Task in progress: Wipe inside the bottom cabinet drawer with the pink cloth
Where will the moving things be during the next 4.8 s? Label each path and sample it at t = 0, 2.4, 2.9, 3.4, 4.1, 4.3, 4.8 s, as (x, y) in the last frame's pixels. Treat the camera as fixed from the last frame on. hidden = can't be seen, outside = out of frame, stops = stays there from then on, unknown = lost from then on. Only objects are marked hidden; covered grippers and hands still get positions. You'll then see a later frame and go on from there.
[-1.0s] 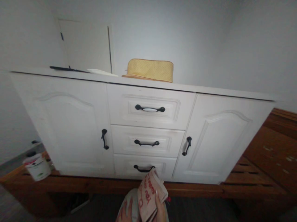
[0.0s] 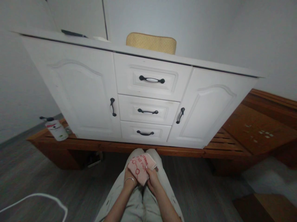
black smartphone: hidden hidden hidden (71, 221) (92, 209) (92, 208) (91, 205)

